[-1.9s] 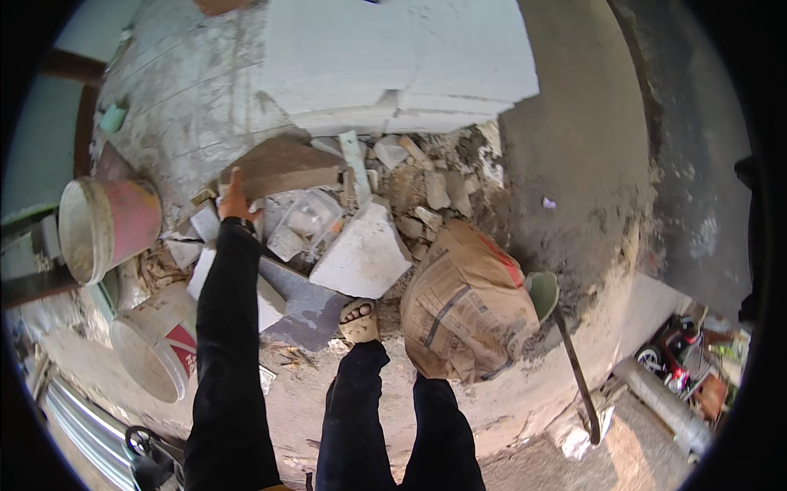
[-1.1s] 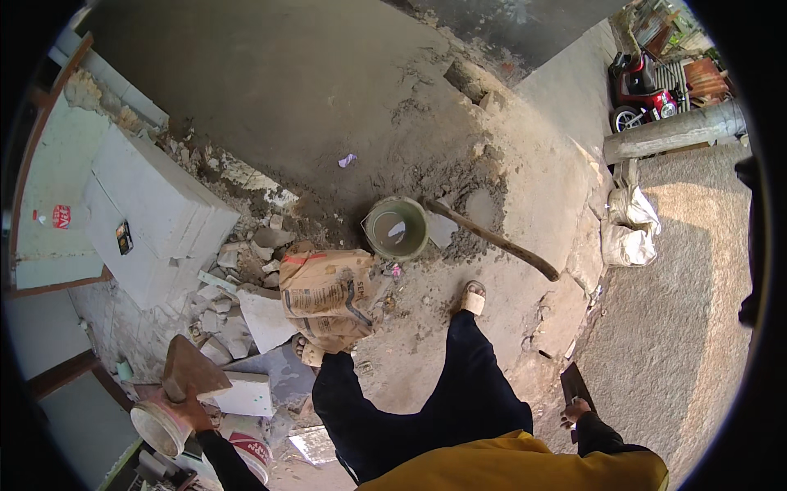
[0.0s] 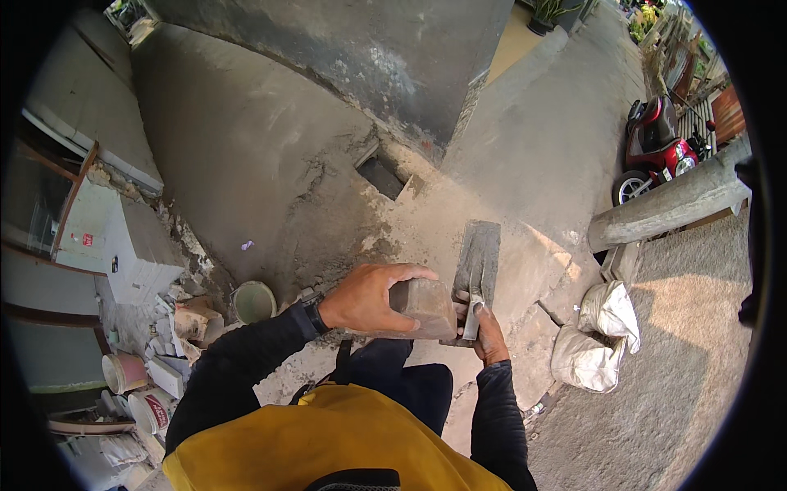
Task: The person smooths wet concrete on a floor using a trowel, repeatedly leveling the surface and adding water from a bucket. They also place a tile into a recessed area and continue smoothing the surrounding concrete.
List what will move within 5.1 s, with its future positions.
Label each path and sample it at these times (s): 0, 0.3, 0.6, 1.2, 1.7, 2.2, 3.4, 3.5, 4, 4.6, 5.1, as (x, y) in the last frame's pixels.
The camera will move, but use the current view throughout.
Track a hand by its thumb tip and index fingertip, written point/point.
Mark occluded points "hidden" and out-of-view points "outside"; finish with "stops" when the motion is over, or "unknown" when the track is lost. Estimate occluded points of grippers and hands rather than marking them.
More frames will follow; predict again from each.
broken triangular stone tile: (424, 307) (486, 225) (480, 169) (371, 138) (374, 154) (382, 158) stops
rectangular metal trowel: (475, 273) (517, 228) (437, 191) (403, 114) (398, 133) (407, 140) (353, 114) (352, 119) (413, 139) (430, 180) (446, 185)
left hand: (412, 326)/(433, 276) (481, 247)/(491, 200) (485, 202)/(507, 161) (349, 145)/(354, 154) (359, 163)/(359, 167) (367, 168)/(368, 169) (369, 158)/(369, 162) stops
right hand: (479, 302)/(462, 294) (509, 244)/(498, 251) (479, 199)/(458, 217) (395, 130)/(398, 135) (393, 150)/(395, 154) (398, 158)/(401, 155) (361, 116)/(366, 119) (361, 118)/(366, 120) (421, 146)/(427, 149) (436, 184)/(444, 185) (454, 183)/(461, 185)

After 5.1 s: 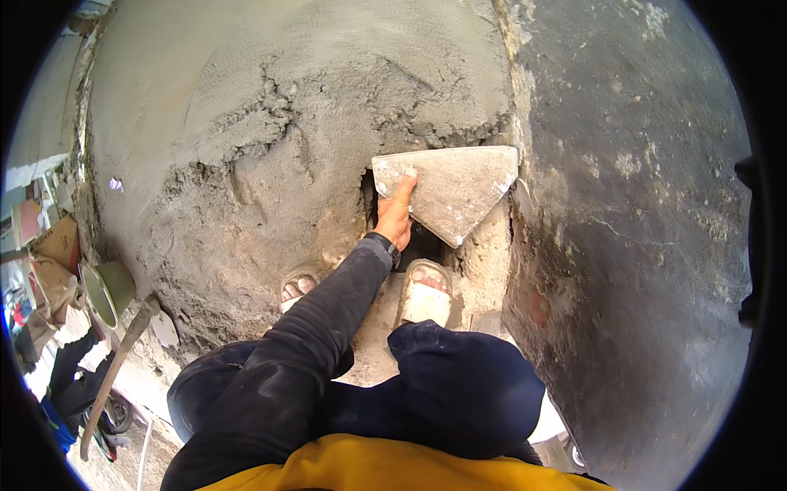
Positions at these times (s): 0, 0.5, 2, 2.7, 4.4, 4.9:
broken triangular stone tile: (449, 190) (446, 184) (439, 185) (446, 175) (447, 174) (492, 181)
left hand: (412, 176)/(410, 171) (410, 170)/(411, 167) (390, 178)/(394, 176) (338, 311)/(328, 295) (204, 233)/(202, 194) (253, 245)/(242, 207)
right hand: (496, 344)/(500, 349) (484, 189)/(463, 191) (473, 187)/(462, 196) (494, 176)/(480, 175) (488, 171)/(469, 175) (539, 185)/(520, 180)

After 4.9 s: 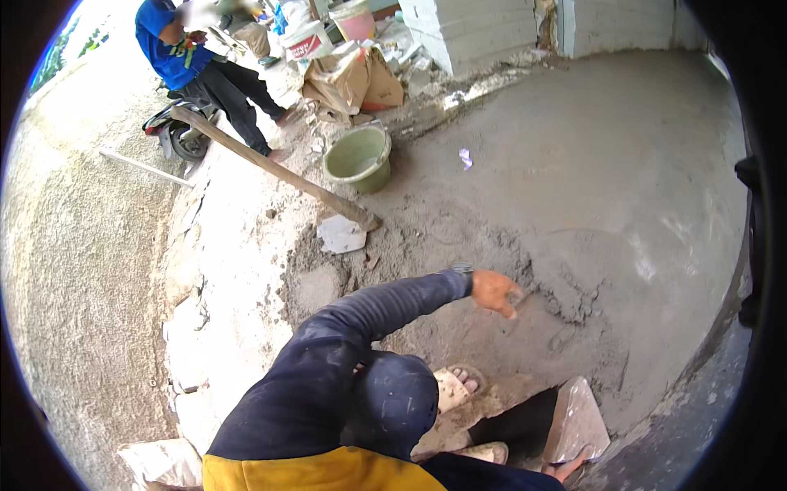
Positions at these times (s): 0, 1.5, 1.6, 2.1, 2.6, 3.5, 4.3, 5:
broken triangular stone tile: (575, 423) (563, 410) (561, 413) (502, 345) (437, 322) (428, 313) stops
white lightweight concrete block: hidden hidden hidden hidden (252, 41) (348, 156) (598, 397) (558, 394)
left hand: (507, 315)/(513, 286) (462, 240)/(463, 220) (455, 251)/(455, 232) (422, 333)/(419, 342) (393, 314)/(390, 324) (318, 169)/(322, 167) (482, 296)/(488, 268) (434, 291)/(431, 260)
right hand: (589, 449)/(580, 439) (572, 431)/(565, 421) (568, 431)/(563, 424) (517, 359)/(517, 349) (453, 330)/(452, 344) (370, 174)/(413, 163) (568, 443)/(610, 417) (527, 407)/(557, 393)

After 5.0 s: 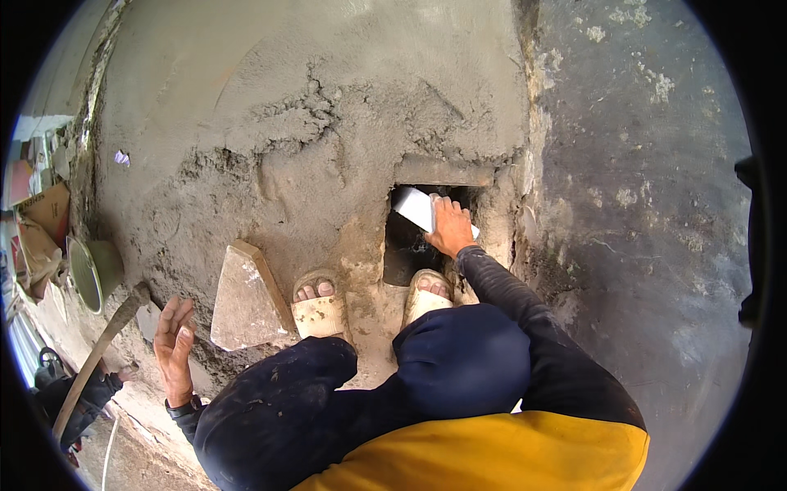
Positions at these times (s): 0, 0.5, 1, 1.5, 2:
left hand: (189, 330)/(176, 298) (217, 314)/(204, 294) (216, 323)/(199, 308) (223, 332)/(203, 318) (226, 330)/(209, 315)
right hand: (429, 235)/(436, 194) (440, 247)/(461, 203) (453, 246)/(462, 211) (468, 229)/(440, 205) (430, 215)/(475, 208)

